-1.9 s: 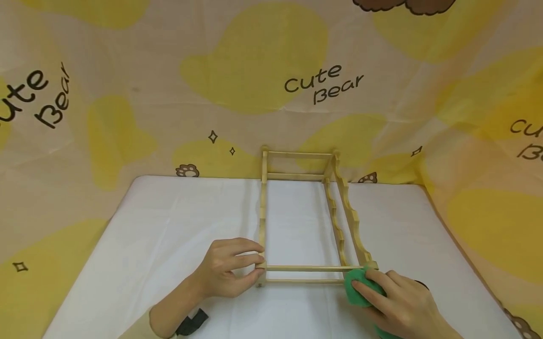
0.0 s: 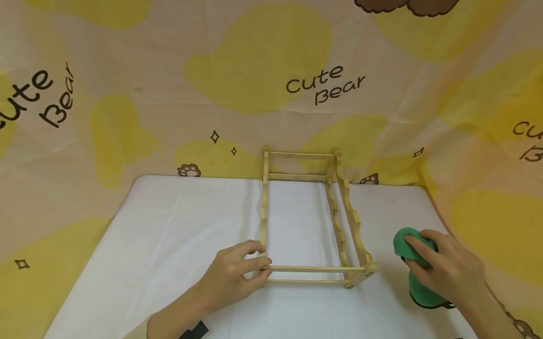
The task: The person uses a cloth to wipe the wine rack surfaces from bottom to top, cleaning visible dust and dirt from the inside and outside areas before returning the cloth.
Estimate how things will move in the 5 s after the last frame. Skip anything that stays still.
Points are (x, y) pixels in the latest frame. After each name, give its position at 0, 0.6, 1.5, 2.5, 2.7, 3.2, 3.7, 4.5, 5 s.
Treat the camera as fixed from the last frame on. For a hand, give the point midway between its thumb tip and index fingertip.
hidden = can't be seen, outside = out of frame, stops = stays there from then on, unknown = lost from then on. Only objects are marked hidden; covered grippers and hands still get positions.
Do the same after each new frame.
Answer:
wooden wine rack: (310, 218) (309, 224) (308, 230) (297, 230) (293, 229) (294, 230) (304, 237) (308, 224) (308, 219)
green cleaning cloth: (420, 266) (421, 262) (421, 254) (425, 252) stops
left hand: (267, 268) (261, 272) (242, 261) (218, 234) (214, 230) (214, 229) (225, 220) (234, 194) (233, 193)
right hand: (405, 250) (406, 245) (407, 234) (412, 231) stops

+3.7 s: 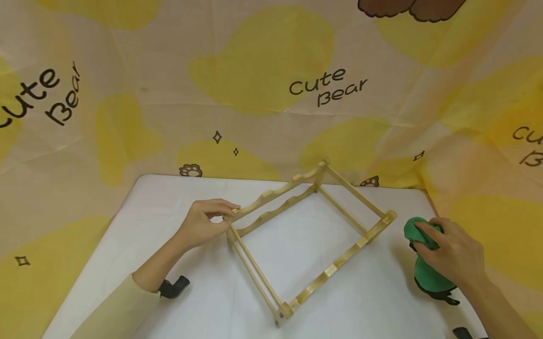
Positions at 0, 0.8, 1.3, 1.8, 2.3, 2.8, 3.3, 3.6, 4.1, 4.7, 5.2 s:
wooden wine rack: (305, 237) (309, 225) (309, 220) (309, 221) (309, 221) (309, 221) (309, 221) (311, 222) stops
green cleaning cloth: (428, 255) (429, 255) (427, 254) (427, 255) (427, 255) (426, 255) (427, 255) (427, 254) (425, 249) (422, 239) (410, 236)
left hand: (227, 220) (236, 194) (235, 193) (255, 231) (275, 267) (271, 272) (266, 273) (261, 270) (254, 267) (250, 262) (246, 259)
right hand: (415, 233) (416, 234) (415, 232) (415, 232) (415, 233) (414, 232) (414, 232) (415, 232) (414, 227) (409, 218) (396, 215)

